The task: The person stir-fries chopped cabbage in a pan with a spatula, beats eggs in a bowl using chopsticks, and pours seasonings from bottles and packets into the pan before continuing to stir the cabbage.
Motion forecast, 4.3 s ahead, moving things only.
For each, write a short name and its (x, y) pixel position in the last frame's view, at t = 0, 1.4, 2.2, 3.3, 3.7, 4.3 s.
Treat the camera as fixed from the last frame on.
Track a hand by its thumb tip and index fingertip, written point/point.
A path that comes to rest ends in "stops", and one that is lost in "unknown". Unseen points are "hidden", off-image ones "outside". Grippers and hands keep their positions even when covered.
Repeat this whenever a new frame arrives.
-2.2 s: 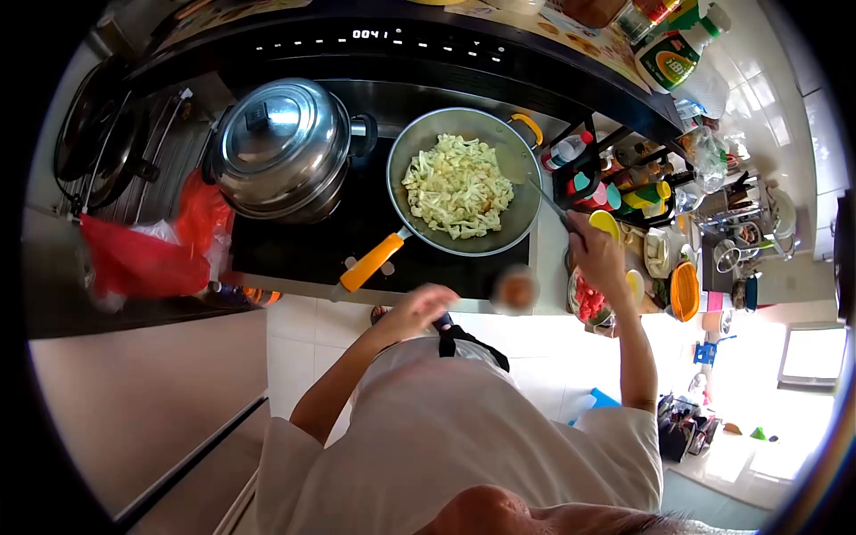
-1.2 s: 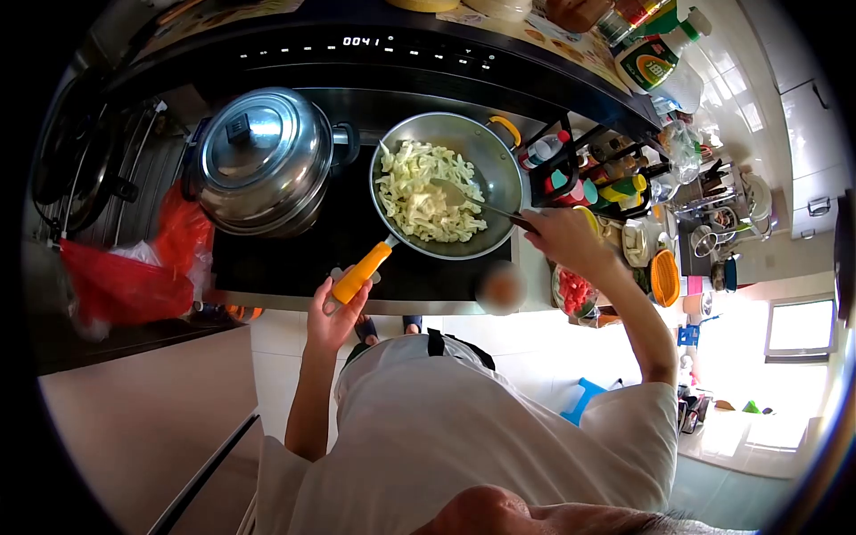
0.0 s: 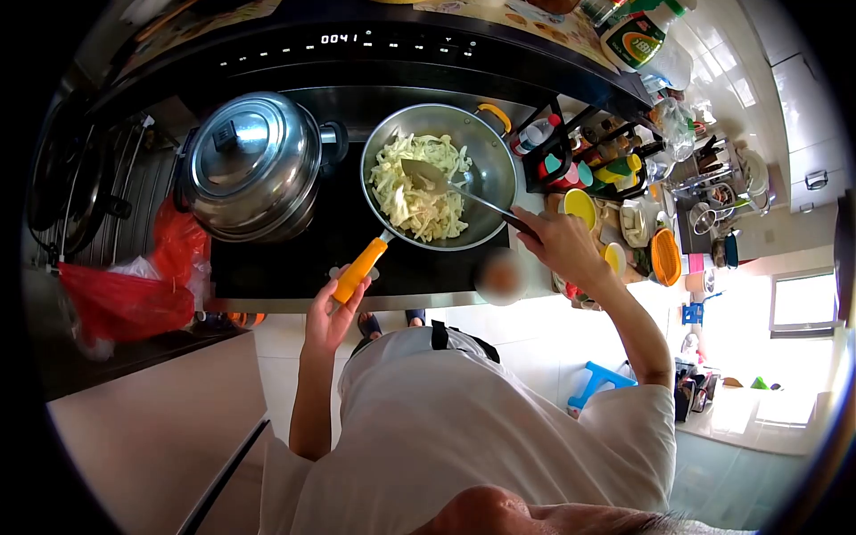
metal spatula with dark red handle: (468, 195) (490, 160) (455, 187) (450, 233) (453, 205) (516, 198)
left hand: (334, 280)/(348, 265) (324, 279)/(348, 267) (340, 281)/(357, 271) (378, 281)/(381, 261) (368, 293)/(364, 272) (437, 315)/(438, 304)
right hand: (525, 236)/(517, 210) (540, 172)/(534, 159) (541, 191)/(510, 178) (524, 271)/(508, 245) (517, 238)/(500, 216) (579, 234)/(559, 209)

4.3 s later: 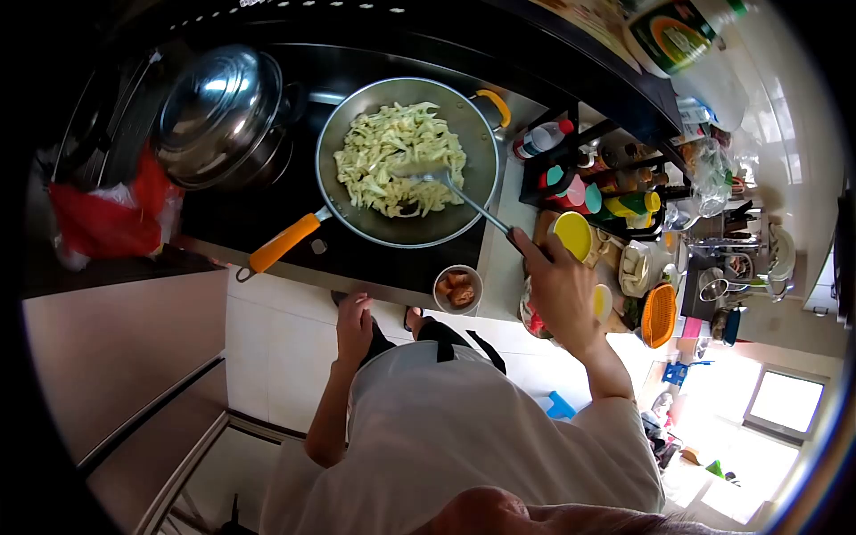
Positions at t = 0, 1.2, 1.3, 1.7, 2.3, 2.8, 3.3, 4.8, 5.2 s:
metal spatula with dark red handle: (475, 206) (482, 185) (486, 193) stops
clear sauce bottle with gold cap: hidden (637, 181) (637, 181) (637, 181) (641, 182) (626, 294) (536, 268) (459, 212) (447, 178)
left hand: (366, 310)/(369, 299) (434, 326)/(438, 317) (445, 330)/(449, 321) (471, 333)/(476, 325) (477, 336)/(482, 329) (604, 310)/(610, 267) (561, 302)/(543, 265) (476, 213)/(467, 189) (466, 180)/(458, 156)
right hand: (536, 271)/(517, 234) (543, 226)/(543, 205) (577, 216)/(576, 203) (624, 170)/(637, 170) (643, 185)/(644, 172) (657, 284)/(669, 265) (597, 224)/(574, 234) (388, 115)/(400, 135) (405, 72)/(407, 95)

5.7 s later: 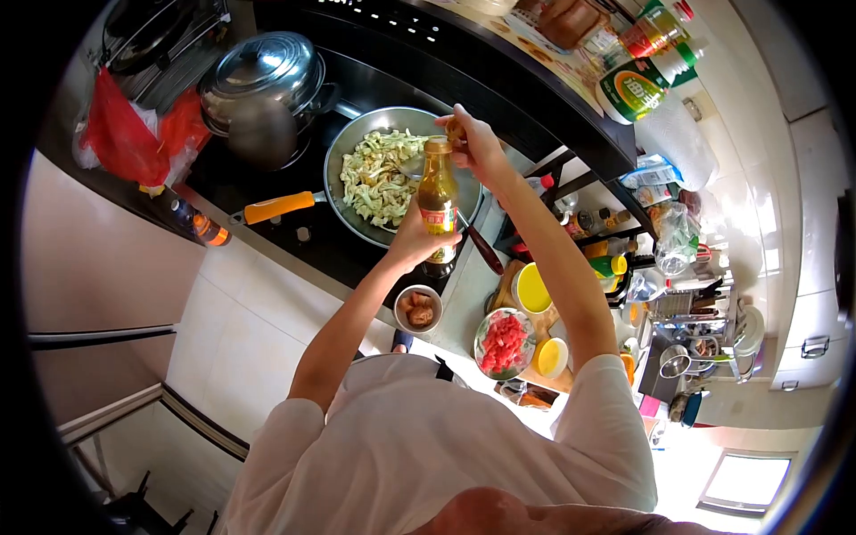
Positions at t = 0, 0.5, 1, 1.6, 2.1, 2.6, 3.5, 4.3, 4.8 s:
clear sauce bottle with gold cap: (437, 201) (518, 292) (618, 261) (597, 242) stops
dark soy sauce bottle with orange label: (577, 225) (577, 225) (577, 225) (577, 225) (579, 231) (567, 306) (459, 266) (448, 243) (505, 268)
left hand: (460, 240)/(444, 198) (511, 315)/(511, 273) (547, 331)/(557, 289) (521, 341)/(530, 310) (517, 344)/(528, 316) (566, 329)/(568, 289) (483, 269)/(467, 255) (473, 244)/(458, 233) (507, 295)/(496, 262)
right hand: (457, 107)/(440, 128) (539, 283)/(554, 259) (627, 259)/(641, 249) (602, 229)/(612, 216) (594, 235)/(603, 225) (612, 310)/(620, 292) (445, 176)/(443, 178) (431, 145)/(432, 152) (534, 211)/(518, 222)

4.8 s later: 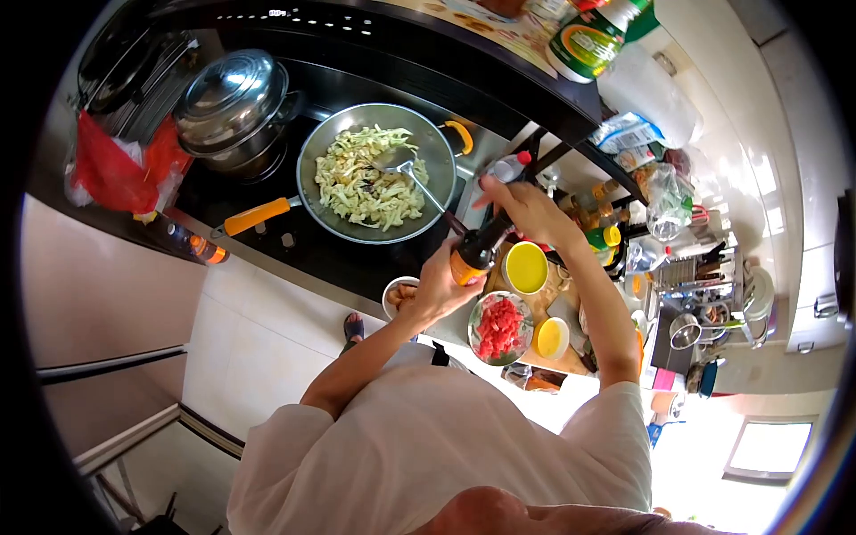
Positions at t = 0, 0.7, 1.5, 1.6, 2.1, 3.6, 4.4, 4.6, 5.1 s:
dark soy sauce bottle with orange label: (477, 249) (590, 239) (567, 199) stops
green bottle with yellow cap: (601, 239) (601, 239) (601, 239) (598, 241) (617, 259) (409, 204) (412, 209) (417, 211) (527, 272)
left hand: (484, 276)/(468, 244) (567, 286)/(571, 238) (524, 325)/(535, 304) (525, 327)/(536, 309) (548, 317)/(556, 285) (408, 188)/(429, 184) (415, 199)/(428, 192) (424, 205)/(431, 193) (532, 299)/(520, 258)
right hand: (493, 185)/(483, 199) (613, 253)/(619, 240) (595, 214)/(603, 199) (602, 232)/(610, 215) (617, 268)/(627, 244) (373, 188)/(372, 167) (366, 186)/(363, 162) (366, 181)/(365, 155) (516, 269)/(520, 226)

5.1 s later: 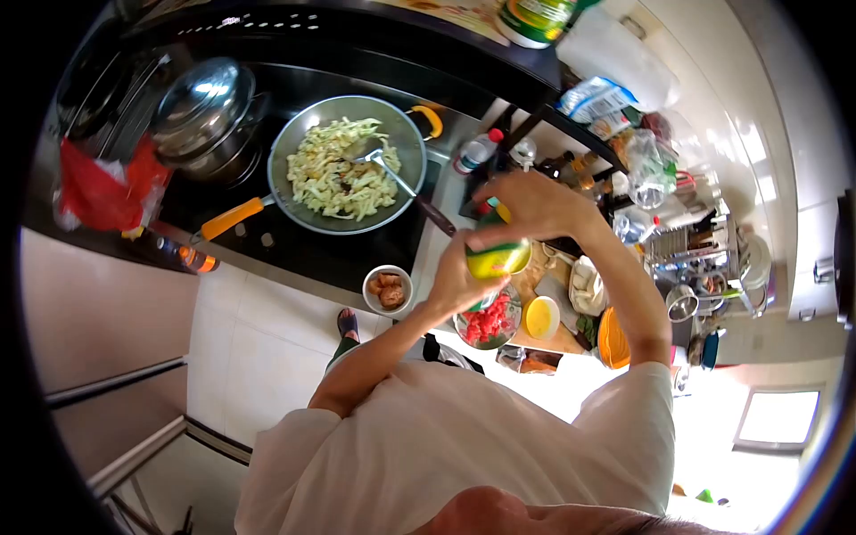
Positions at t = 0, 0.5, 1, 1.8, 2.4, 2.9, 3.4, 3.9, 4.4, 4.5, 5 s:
green bottle with yellow cap: (496, 249) (595, 239) (570, 215) stops
blue and white seasoning packet: (594, 100) (594, 100) (594, 100) (604, 105) (444, 193) (374, 159) (374, 152) (456, 170) (521, 197) (515, 200) (466, 227)
clear and red seasoning packet: hidden hidden hidden hidden (581, 93) (581, 93) (581, 93) (581, 93) (591, 102) (583, 99) (582, 157)
left hand: (506, 276)/(489, 234) (547, 291)/(551, 246) (497, 307)/(492, 266) (516, 282)/(523, 258) (412, 187)/(422, 184) (353, 193)/(378, 185) (362, 186)/(371, 170) (422, 185)/(422, 172) (490, 199)/(489, 190) (483, 201)/(483, 192) (431, 236)/(431, 224)
right hand: (480, 245)/(484, 202) (610, 258)/(616, 224) (582, 214)/(582, 200) (621, 104)/(619, 113) (489, 251)/(484, 198) (394, 179)/(404, 173) (391, 181)/(396, 172) (477, 205)/(459, 183) (583, 102)/(575, 103) (581, 98)/(575, 101) (584, 168)/(582, 168)

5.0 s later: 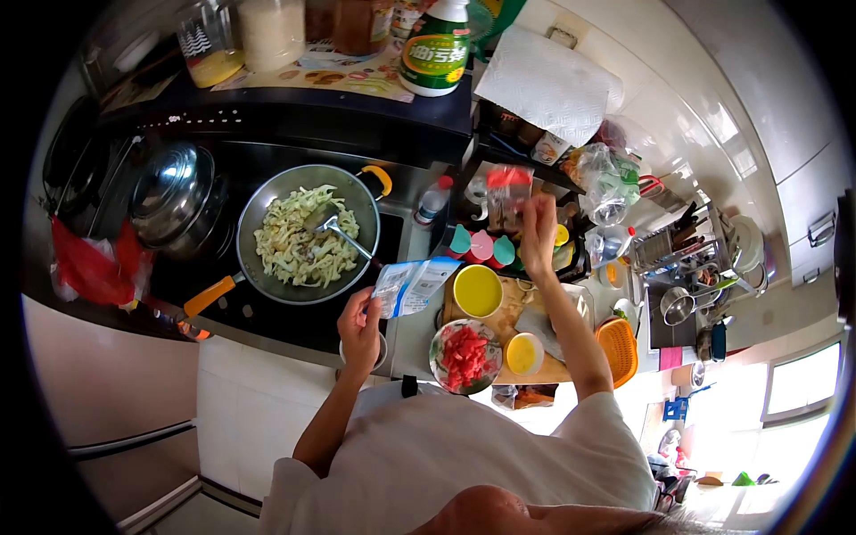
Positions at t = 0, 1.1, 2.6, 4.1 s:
blue and white seasoning packet: (413, 286) (326, 342) (532, 120) (466, 96)
clear and red seasoning packet: (508, 198) (285, 238) hidden hidden
left hand: (377, 301)/(377, 289) (295, 360)/(295, 351) (495, 127)/(493, 121) (216, 300)/(207, 277)
right hand: (526, 203)/(525, 203) (321, 248)/(316, 229) (551, 144)/(549, 130) (362, 286)/(350, 258)

